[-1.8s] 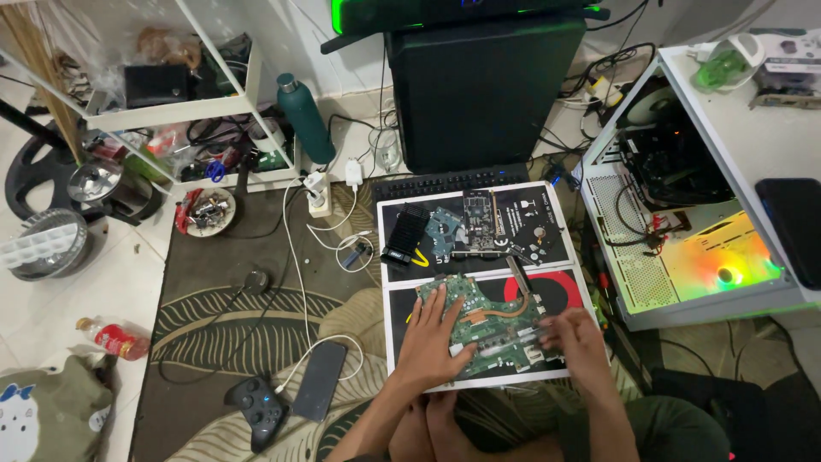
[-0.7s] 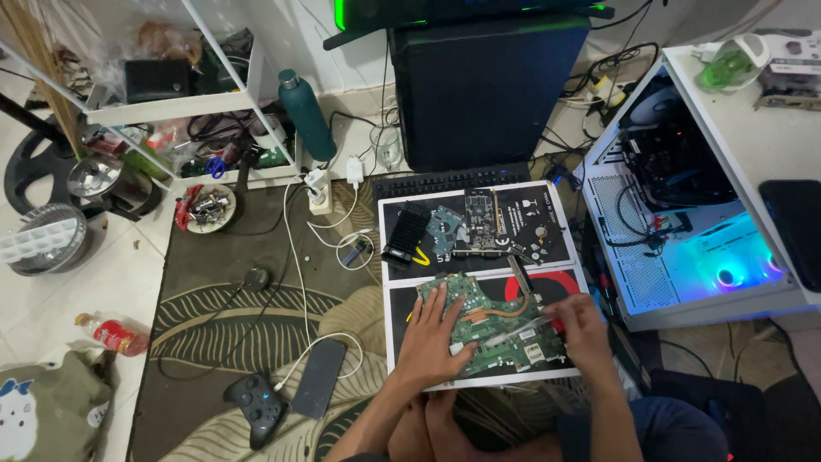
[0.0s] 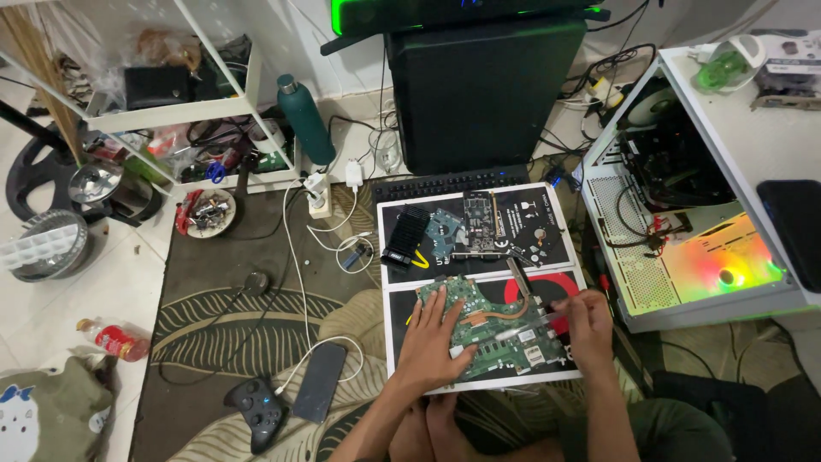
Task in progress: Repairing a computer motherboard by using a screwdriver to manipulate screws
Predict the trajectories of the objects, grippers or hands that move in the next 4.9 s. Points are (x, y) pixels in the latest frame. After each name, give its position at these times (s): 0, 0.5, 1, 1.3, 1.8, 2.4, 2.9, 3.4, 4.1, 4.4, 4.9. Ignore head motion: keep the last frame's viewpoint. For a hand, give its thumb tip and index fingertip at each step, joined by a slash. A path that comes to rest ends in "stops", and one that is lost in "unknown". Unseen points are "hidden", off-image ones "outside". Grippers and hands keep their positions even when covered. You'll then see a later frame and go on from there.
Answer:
thin clear-handled brush tool: (546, 312) (518, 330) (511, 335) (513, 334) (519, 330) (516, 332) (529, 335) (547, 331) (519, 337) (518, 337) (511, 338)
right hand: (575, 301)/(574, 301) (562, 304)/(561, 302) (555, 310)/(554, 308) (558, 307)/(559, 302) (561, 305)/(559, 299) (558, 305)/(555, 303) (566, 315)/(561, 313) (571, 312)/(570, 312) (561, 319)/(564, 314) (559, 319)/(560, 313) (551, 319)/(552, 316)

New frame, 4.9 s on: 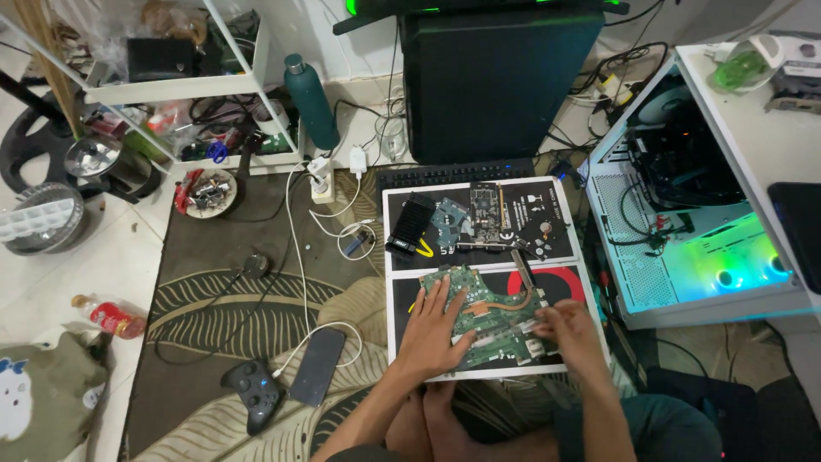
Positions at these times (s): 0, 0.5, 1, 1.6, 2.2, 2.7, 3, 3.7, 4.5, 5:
green motherboard with copper heat pipe: (493, 316) (490, 314) (488, 321) (497, 354) (489, 328) (488, 328) (493, 321) (501, 322) stops
thin clear-handled brush tool: (511, 329) (522, 326) (571, 329) (548, 375) (541, 360) (544, 355) (542, 348) (515, 326) (502, 329) (493, 333)
left hand: (472, 332)/(462, 289) (470, 328)/(463, 290) (470, 336)/(465, 297) (468, 360)/(447, 324) (477, 350)/(435, 337) (479, 354)/(467, 322) (485, 344)/(476, 316) (471, 348)/(482, 326) stops
right hand: (551, 311)/(552, 309) (564, 302)/(565, 304) (605, 320)/(609, 324) (591, 349)/(591, 351) (595, 345)/(594, 343) (599, 346)/(599, 346) (586, 339)/(589, 337) (551, 314)/(557, 318) (540, 311)/(544, 314) (530, 312)/(537, 314)

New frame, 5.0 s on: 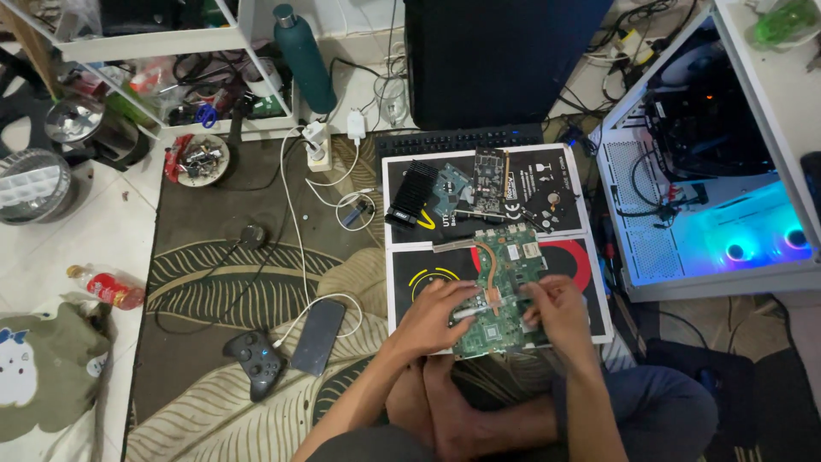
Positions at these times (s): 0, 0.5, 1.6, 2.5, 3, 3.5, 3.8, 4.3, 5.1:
thin clear-handled brush tool: (494, 304) (503, 295) (514, 290) (514, 290) (489, 304) (503, 292) (501, 292) (508, 288) (486, 302)
right hand: (532, 283)/(540, 285) (543, 274)/(551, 276) (559, 270)/(561, 273) (554, 270)/(560, 273) (527, 286)/(530, 284) (539, 274)/(545, 272) (540, 276)/(546, 271) (547, 272)/(551, 272) (521, 287)/(527, 284)

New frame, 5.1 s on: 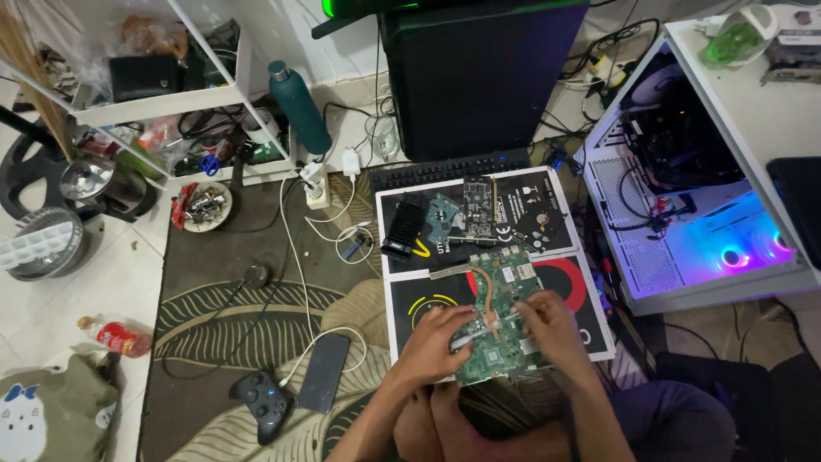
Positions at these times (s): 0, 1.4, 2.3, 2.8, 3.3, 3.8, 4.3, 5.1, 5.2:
thin clear-handled brush tool: (488, 327) (500, 317) (497, 316) (505, 313) (495, 324) (496, 320) (515, 314) (514, 316) (501, 325)
right hand: (520, 310)/(526, 306) (537, 297)/(541, 296) (535, 298)/(544, 291) (541, 294)/(541, 296) (530, 303)/(532, 302) (527, 301)/(535, 301) (556, 293)/(560, 294) (556, 296)/(561, 293) (538, 302)/(541, 301)

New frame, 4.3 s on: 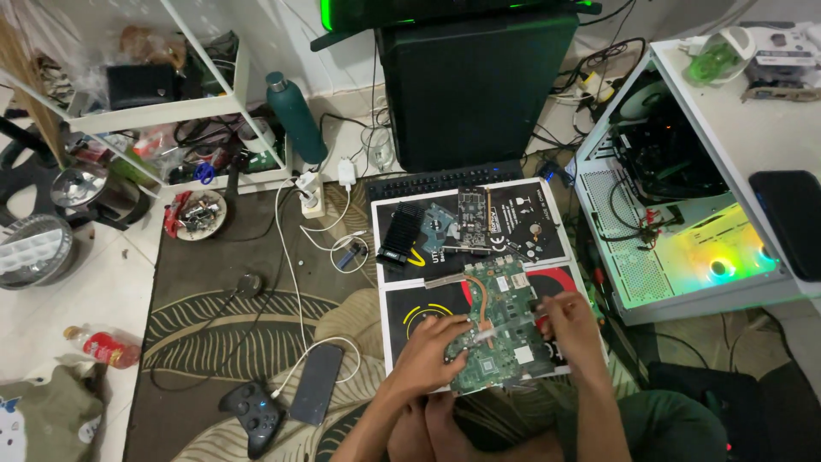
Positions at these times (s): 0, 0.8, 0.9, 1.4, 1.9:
thin clear-handled brush tool: (509, 325) (509, 327) (496, 336) (497, 331) (499, 328)
right hand: (549, 303)/(554, 304) (549, 306)/(555, 303) (532, 312)/(535, 311) (531, 307)/(535, 305) (534, 304)/(534, 305)

